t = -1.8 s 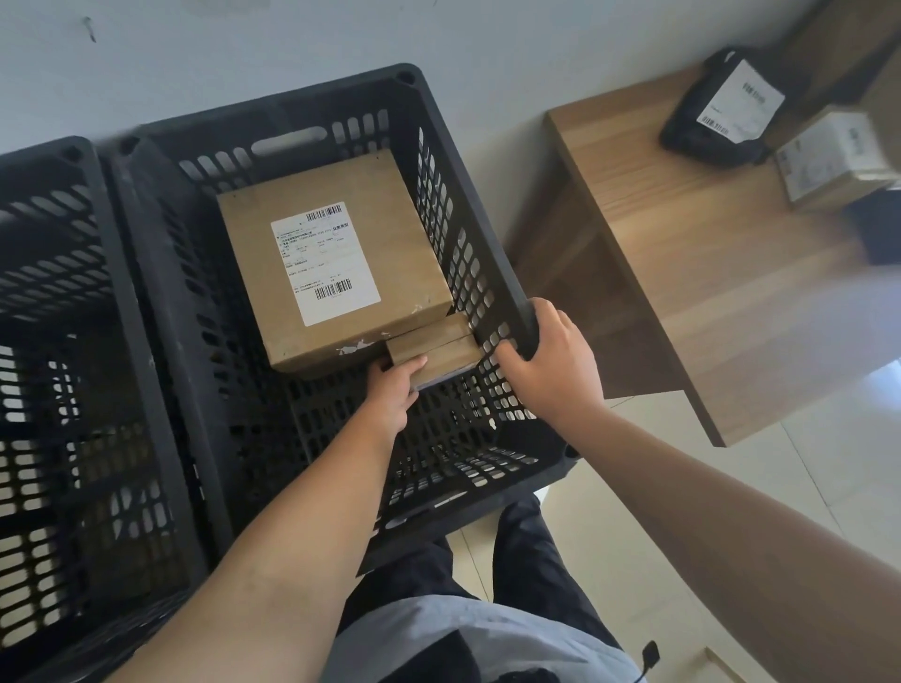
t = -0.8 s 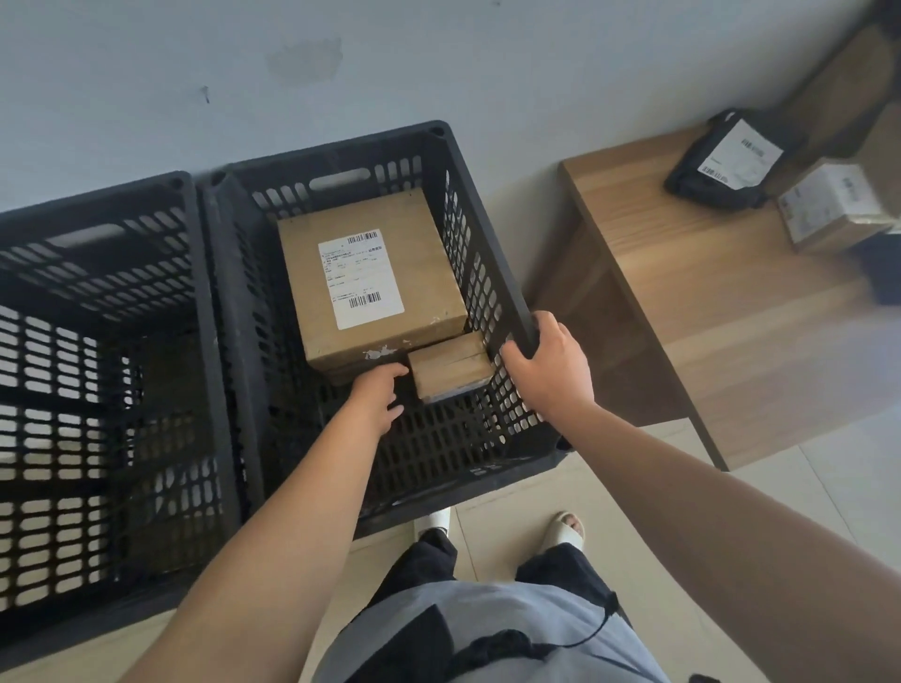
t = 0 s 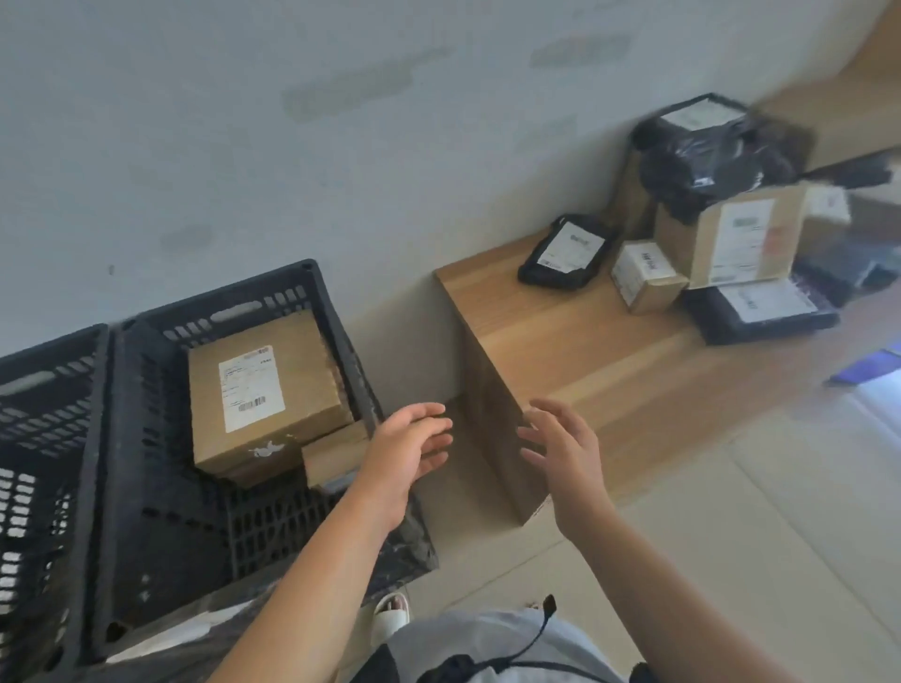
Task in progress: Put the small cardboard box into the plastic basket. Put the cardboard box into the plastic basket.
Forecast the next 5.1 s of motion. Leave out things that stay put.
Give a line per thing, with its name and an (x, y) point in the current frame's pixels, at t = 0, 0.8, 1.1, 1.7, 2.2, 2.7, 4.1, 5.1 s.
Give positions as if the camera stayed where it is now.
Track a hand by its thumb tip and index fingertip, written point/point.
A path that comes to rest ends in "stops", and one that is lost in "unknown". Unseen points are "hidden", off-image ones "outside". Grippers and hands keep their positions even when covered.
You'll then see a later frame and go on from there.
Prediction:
cardboard box with red print: (732, 237) (732, 237) (732, 237) (732, 237) (732, 232) (770, 223) (700, 413) (673, 344)
left hand: (437, 423)/(445, 412) (730, 360)/(737, 357) (769, 303)/(777, 296) (719, 224)/(707, 227) (737, 222)/(717, 220) (797, 218)/(757, 208) (763, 460)/(701, 452) (742, 349)/(647, 318)
right hand: (532, 413)/(527, 406) (891, 415)/(875, 403) outside (882, 241)/(870, 236) (806, 212)/(791, 204) (845, 214)/(828, 197) (759, 364)/(736, 372) (736, 292)/(706, 299)

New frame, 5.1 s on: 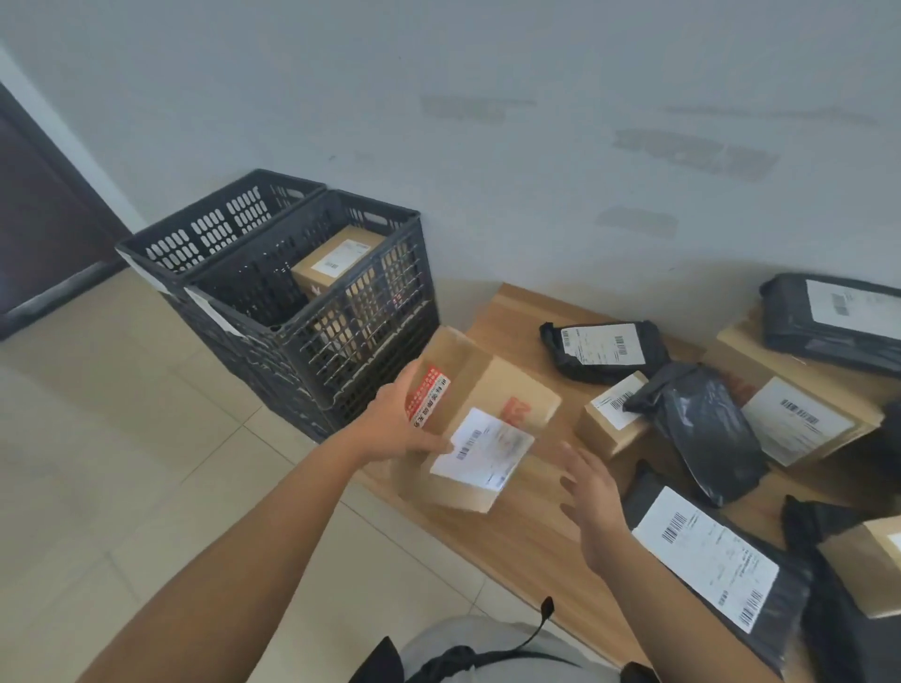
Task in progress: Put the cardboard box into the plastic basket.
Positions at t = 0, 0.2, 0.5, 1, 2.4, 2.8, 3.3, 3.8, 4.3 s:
cardboard box with red print: (472, 423) (445, 351) (449, 358) (457, 384) (167, 556) (140, 551) (68, 453) (72, 344) (184, 257)
left hand: (456, 446)/(431, 359) (423, 381)/(387, 364) (434, 406)/(418, 394) (303, 439)/(303, 392) outside/(20, 586) outside/(9, 586) outside outside (127, 236)/(135, 220)
right hand: (559, 442)/(564, 441) (527, 421)/(543, 415) (500, 397)/(516, 376) (526, 426)/(518, 371) (191, 586)/(204, 470) (140, 567)/(167, 467) (88, 433)/(117, 386) (93, 287)/(116, 305) (201, 214)/(185, 232)

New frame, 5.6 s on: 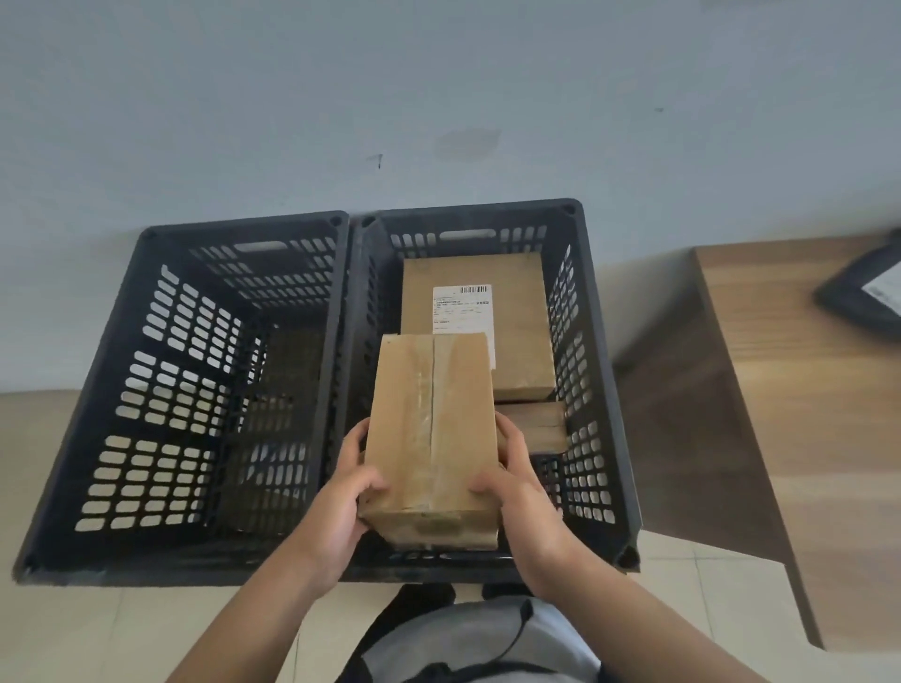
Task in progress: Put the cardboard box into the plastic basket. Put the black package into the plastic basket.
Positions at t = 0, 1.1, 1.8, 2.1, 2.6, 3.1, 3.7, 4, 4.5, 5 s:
cardboard box with red print: (431, 434) (427, 459) (437, 462) (440, 462) (431, 463) (439, 440) stops
left hand: (387, 469)/(382, 421) (433, 477)/(379, 444) (438, 474)/(384, 449) (361, 426)/(336, 371) (359, 446)/(343, 416) (357, 443)/(313, 406) (562, 518)/(581, 510) (747, 602)/(776, 604) outside outside
right hand: (468, 479)/(482, 406) (466, 468)/(481, 424) (476, 468)/(468, 442) (453, 465)/(463, 459) (442, 465)/(453, 454) (461, 456)/(471, 435) (636, 545)/(627, 531) (849, 645)/(833, 624) outside outside

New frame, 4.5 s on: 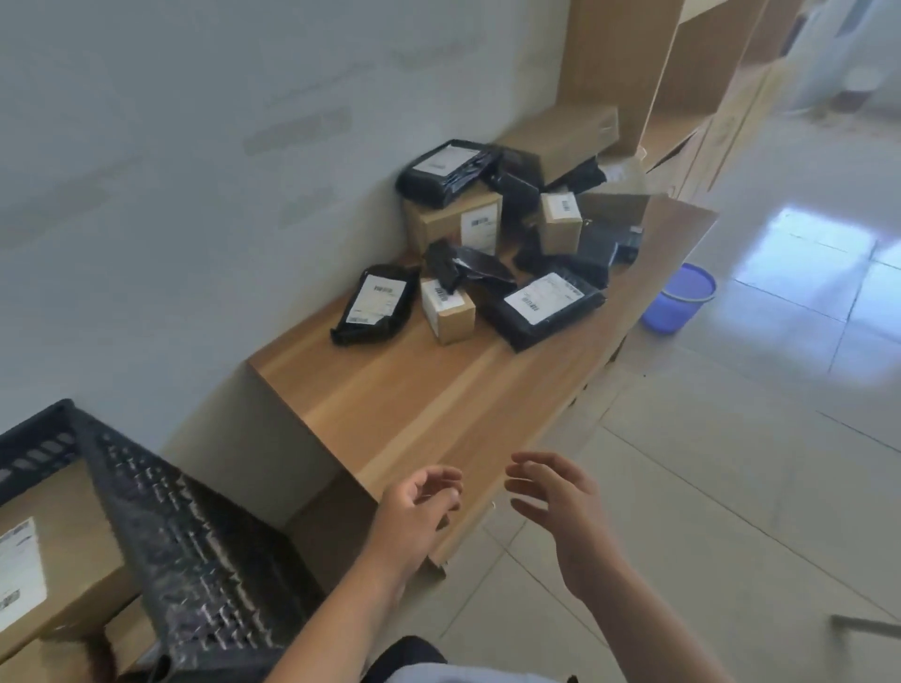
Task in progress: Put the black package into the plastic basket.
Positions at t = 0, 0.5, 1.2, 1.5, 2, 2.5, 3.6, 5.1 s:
flat black package with white label: (543, 303) (543, 303) (541, 299) (541, 299) (540, 299) (541, 287) (532, 411) (415, 588)
left hand: (452, 488)/(464, 478) (551, 347)/(561, 337) (527, 309)/(495, 312) (526, 301)/(487, 319) (528, 324)/(522, 323) (517, 316)/(466, 325) (564, 447)/(495, 444) (469, 598)/(429, 648)
right hand: (525, 467)/(512, 462) (617, 355)/(605, 351) (596, 274)/(594, 273) (574, 280)/(571, 282) (569, 271)/(567, 267) (554, 247)/(533, 224) (575, 376)/(513, 356) (418, 533)/(382, 554)

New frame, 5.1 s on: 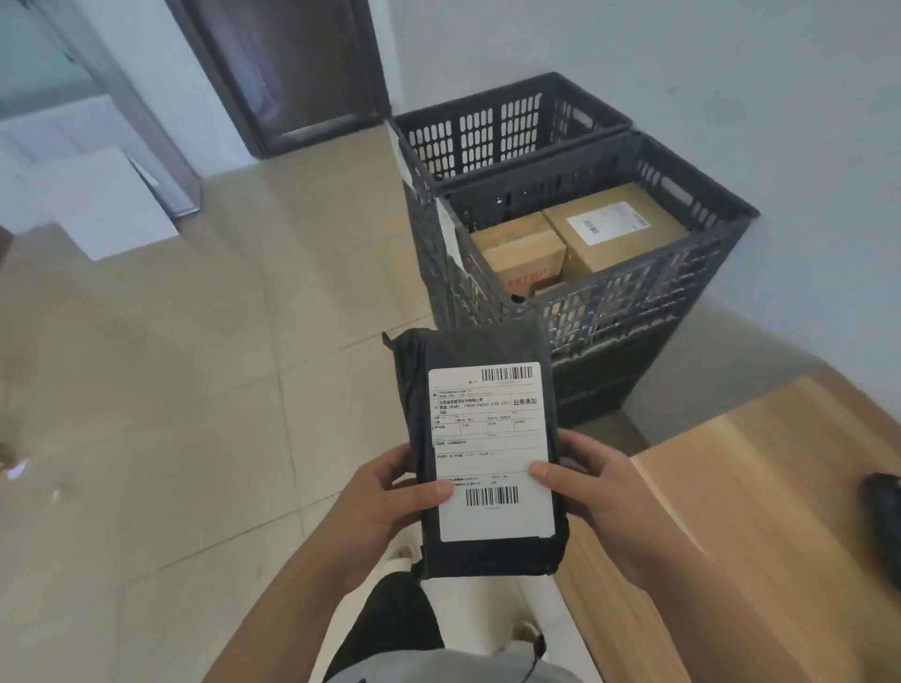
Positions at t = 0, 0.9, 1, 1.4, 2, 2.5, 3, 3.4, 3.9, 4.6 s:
flat black package with white label: (487, 448) (294, 228) (308, 210) (358, 122) (475, 122) (480, 217) (479, 222) (478, 211) (476, 221) (476, 221)
left hand: (458, 487)/(448, 449) (280, 254)/(292, 244) (292, 227)/(303, 223) (340, 122)/(350, 130) (471, 126)/(472, 132) (465, 214)/(474, 224) (466, 222)/(480, 225) (485, 214)/(508, 195) (486, 233)/(523, 220) (485, 233)/(523, 220)
right hand: (527, 463)/(526, 432) (322, 235)/(333, 230) (338, 221)/(345, 218) (424, 124)/(425, 124) (506, 152)/(541, 145) (519, 156)/(549, 153) stops

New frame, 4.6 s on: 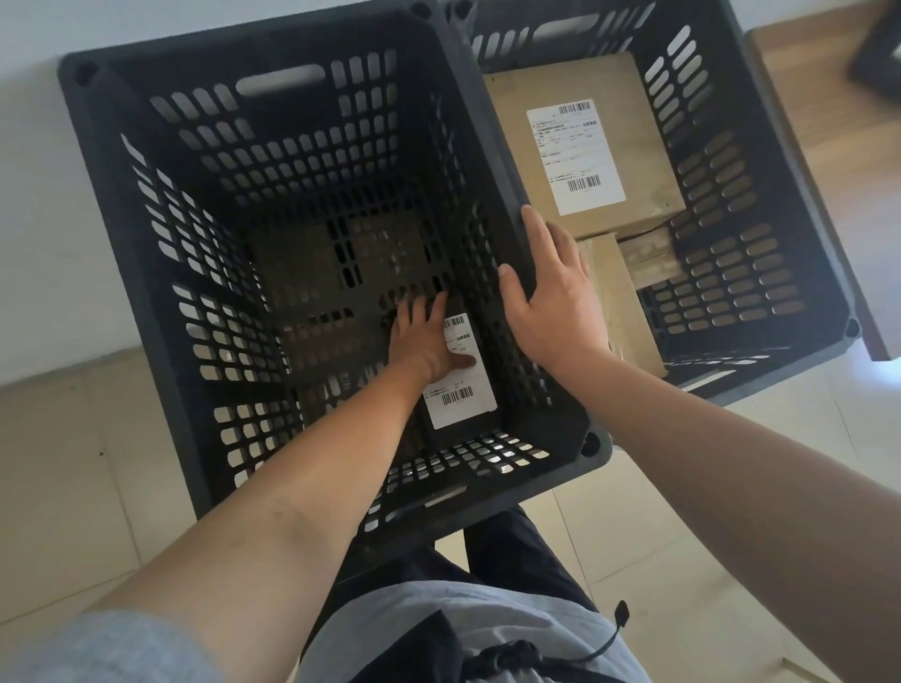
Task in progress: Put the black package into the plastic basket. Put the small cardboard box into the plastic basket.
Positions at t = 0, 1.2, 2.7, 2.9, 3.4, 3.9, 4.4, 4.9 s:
flat black package with white label: (455, 372) (562, 439) hidden hidden hidden hidden hidden hidden
left hand: (473, 358)/(436, 287) (684, 343)/(621, 270) outside outside outside outside outside outside
right hand: (504, 263)/(530, 204) (705, 316)/(713, 256) outside outside outside outside outside outside

